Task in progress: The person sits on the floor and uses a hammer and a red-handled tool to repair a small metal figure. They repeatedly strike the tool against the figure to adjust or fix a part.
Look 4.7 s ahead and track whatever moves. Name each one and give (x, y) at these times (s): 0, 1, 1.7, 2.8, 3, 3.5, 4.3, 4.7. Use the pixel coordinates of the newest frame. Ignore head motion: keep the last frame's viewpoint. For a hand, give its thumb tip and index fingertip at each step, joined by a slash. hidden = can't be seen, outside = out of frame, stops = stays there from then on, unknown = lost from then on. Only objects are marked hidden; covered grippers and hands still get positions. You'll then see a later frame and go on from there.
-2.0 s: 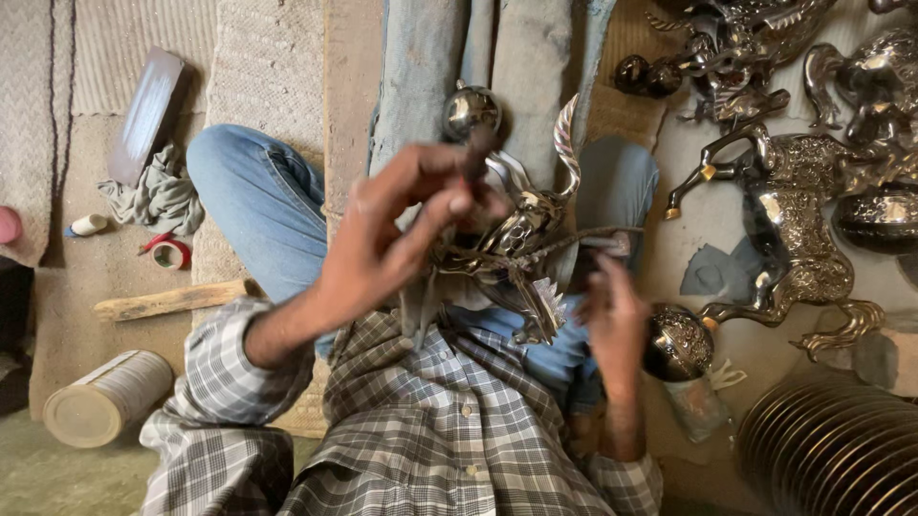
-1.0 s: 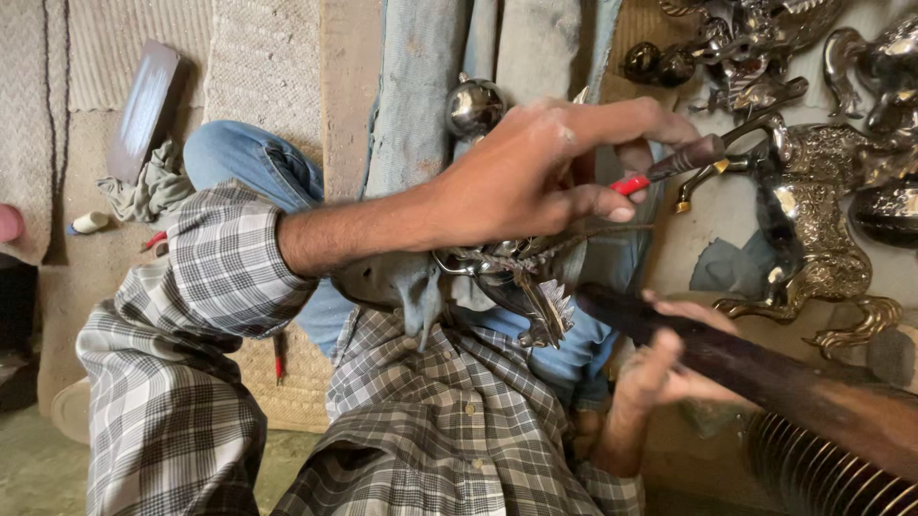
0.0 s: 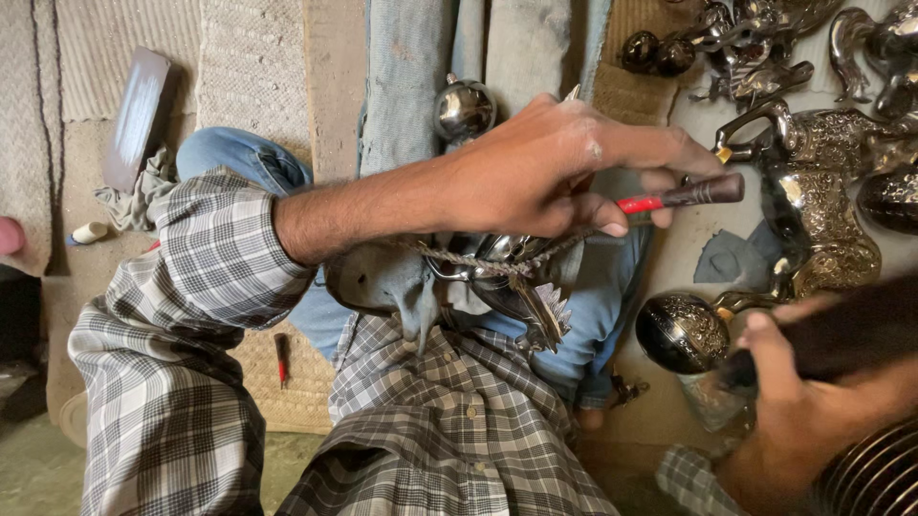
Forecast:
red-handled metal chisel: (648, 202) (645, 253) (639, 277) (629, 244) (637, 255) (638, 263) (596, 182) (582, 180)
dark wooden club mallet: (839, 337) (857, 363) (878, 424) (864, 436) (909, 494) (879, 362) (875, 256) (895, 249)
left hand: (622, 200)/(716, 157) (627, 242)/(703, 237) (610, 263)/(672, 266) (596, 272)/(695, 229) (604, 267)/(696, 249) (604, 275)/(647, 255) (592, 199)/(624, 144) (587, 216)/(597, 132)
right hand: (767, 324)/(895, 305) (744, 347)/(872, 320) (767, 367)/(885, 375) (777, 390)/(837, 400) (823, 414)/(872, 421) (845, 399)/(877, 409) (833, 356)/(893, 300) (811, 323)/(866, 263)

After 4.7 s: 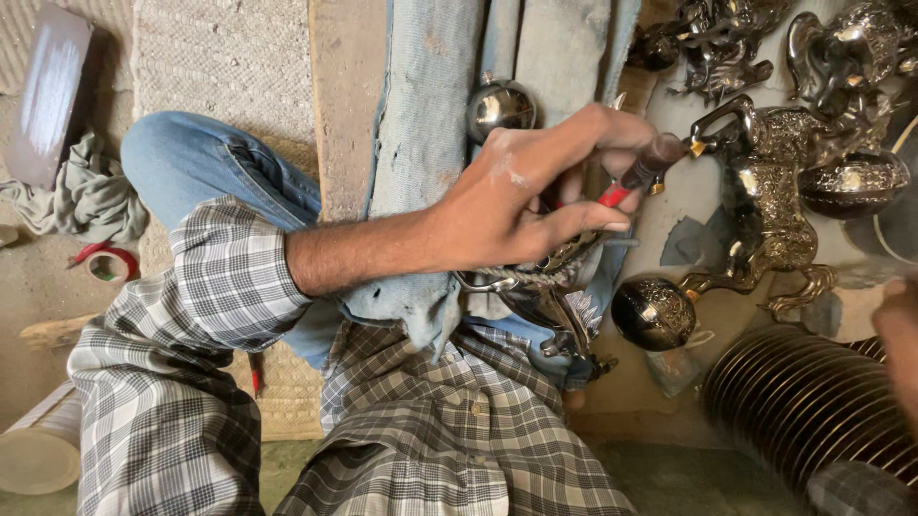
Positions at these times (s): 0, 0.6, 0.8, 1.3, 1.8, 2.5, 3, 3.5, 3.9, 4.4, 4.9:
red-handled metal chisel: (620, 192) (649, 220) (652, 234) (649, 271) (666, 268) (652, 300) (650, 290) (645, 178) (632, 206) (623, 218) (600, 186)
dark wooden club mallet: (864, 249) (895, 241) (902, 348) (797, 341) (793, 333) (825, 432) (833, 437) (750, 325) (864, 245) (801, 236) (895, 102)
left hand: (620, 227)/(642, 147) (635, 244)/(680, 194) (637, 249)/(694, 211) (623, 285)/(675, 257) (645, 279)/(724, 270) (628, 287)/(705, 333) (624, 287)/(705, 306) (639, 221)/(696, 134) (612, 228)/(681, 175) (600, 231)/(668, 194) (587, 202)/(625, 136)
right hand: (791, 314)/(846, 263) (782, 333)/(844, 298) (780, 353)/(845, 330) (765, 365)/(827, 358) (728, 373)/(827, 340) (748, 372)/(787, 384) (725, 370)/(793, 379) (617, 302)/(686, 272) (729, 310)/(795, 286) (783, 295)/(820, 249) (829, 244)/(871, 133)

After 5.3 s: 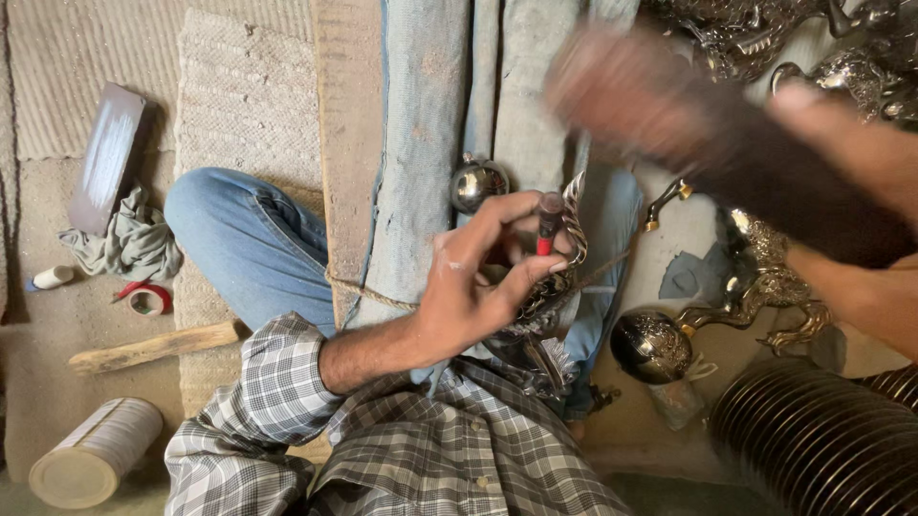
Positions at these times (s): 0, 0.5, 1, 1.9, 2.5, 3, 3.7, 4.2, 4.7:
red-handled metal chisel: (545, 241) (550, 234) (552, 245) (586, 261) (598, 280) (598, 273) (619, 286) (602, 271) (565, 244)
dark wooden club mallet: (724, 151) (708, 161) (702, 198) (751, 218) (737, 271) (750, 288) (766, 416) (801, 327) hidden
left hand: (555, 259)/(551, 201) (565, 258)/(551, 199) (567, 261)/(557, 204) (573, 267)/(597, 228) (590, 290)/(630, 256) (593, 274)/(632, 255) (557, 253)/(659, 275) (590, 278)/(637, 249) (569, 263)/(570, 205)
right hand: (775, 252)/(730, 157) (793, 245)/(758, 136) (786, 254)/(761, 164) (782, 290)/(781, 224) (764, 337)/(779, 304) (723, 363)/(752, 320) (723, 379)/(808, 375) (727, 345)/(778, 292) (743, 311)/(770, 258)

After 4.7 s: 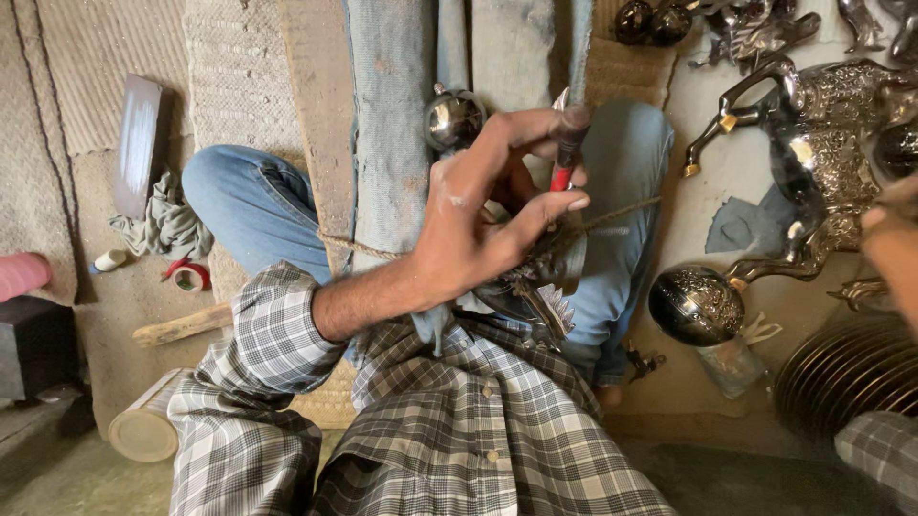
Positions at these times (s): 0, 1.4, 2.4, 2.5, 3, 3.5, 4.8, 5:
red-handled metal chisel: (562, 173) (587, 208) (605, 232) (606, 227) (612, 240) (618, 263) (614, 282) (610, 286)
dark wooden club mallet: hidden (744, 286) (820, 241) (819, 314) (804, 292) (758, 317) (734, 405) (693, 341)
left hand: (571, 196)/(563, 126) (582, 206)/(623, 171) (592, 226)/(642, 210) (589, 231)/(639, 214) (591, 229)/(662, 228) (587, 272)/(588, 255) (585, 274)/(641, 290) (586, 287)/(656, 310)
right hand: (805, 247)/(838, 177) (629, 300)/(708, 272) (744, 311)/(782, 293) (753, 320)/(785, 311) (721, 314)/(778, 298) (659, 325)/(777, 335) (668, 338)/(764, 384) (660, 329)/(701, 349)

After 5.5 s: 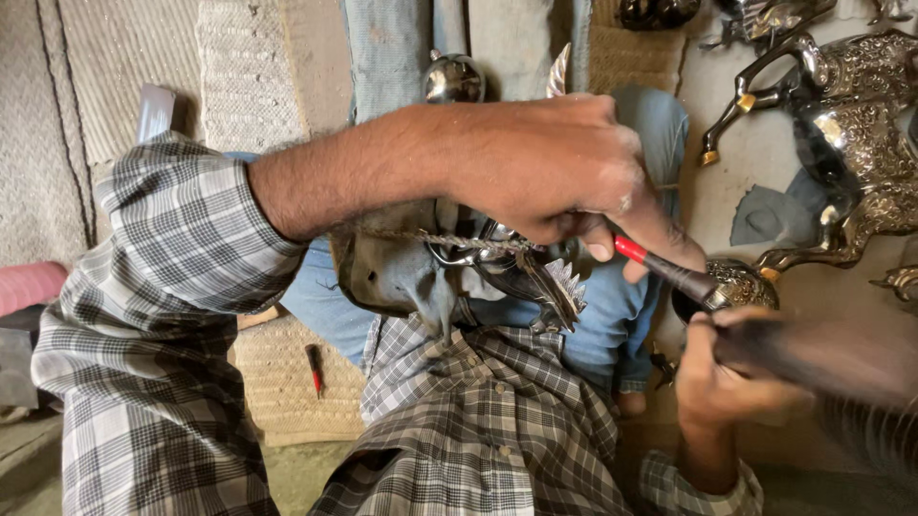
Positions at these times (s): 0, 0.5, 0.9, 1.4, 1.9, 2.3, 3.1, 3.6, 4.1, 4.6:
red-handled metal chisel: (635, 252) (633, 240) (591, 148) (578, 171) (608, 185) (617, 160) (637, 199) (637, 228) (632, 244) (647, 209)
dark wooden club mallet: (825, 358) (844, 368) (828, 261) (868, 309) (888, 178) (777, 200) (778, 230) (778, 284) (785, 368) (733, 286)
left hand: (590, 243)/(684, 254) (567, 220)/(626, 231) (599, 169)/(627, 96) (583, 192)/(600, 131) (600, 202)/(646, 146) (604, 179)/(653, 122) (578, 180)/(683, 173) (596, 226)/(686, 209) (605, 258)/(688, 250) (608, 206)/(699, 185)
right hand: (718, 314)/(790, 326) (753, 330)/(843, 342) (750, 298)/(865, 267) (839, 268)/(857, 259) (814, 259)/(842, 197) (743, 289)/(834, 208) (716, 294)/(836, 252) (672, 304)/(801, 305) (684, 313)/(805, 328) (652, 304)/(764, 296)

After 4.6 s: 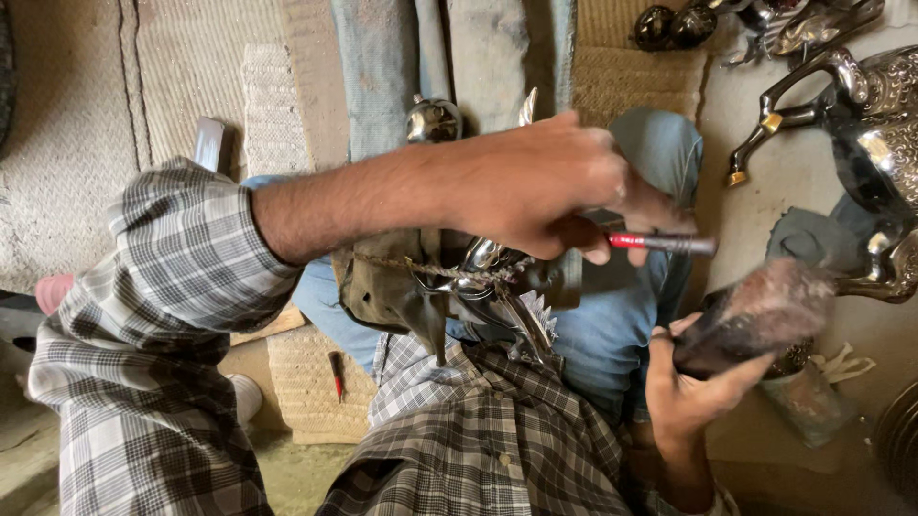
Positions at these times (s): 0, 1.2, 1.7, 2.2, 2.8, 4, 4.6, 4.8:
red-handled metal chisel: (634, 241) (621, 233) (612, 231) (592, 208) (600, 237) (614, 275) (610, 261) (607, 250)
dark wooden club mallet: (753, 318) (805, 357) (771, 261) (874, 246) (771, 295) (753, 383) (774, 396) (779, 311)
left hand: (597, 236)/(685, 219) (565, 228)/(648, 225) (568, 210)/(651, 195) (586, 216)/(619, 167) (589, 228)/(643, 214) (589, 287)/(616, 267) (601, 240)/(668, 229) (594, 233)/(657, 233)
right hand: (666, 332)/(786, 331) (717, 341)/(885, 367) (721, 317)/(858, 278) (793, 289)/(853, 254) (641, 331)/(730, 310) (641, 351)/(775, 382) (686, 360)/(824, 396) (667, 348)/(794, 347)

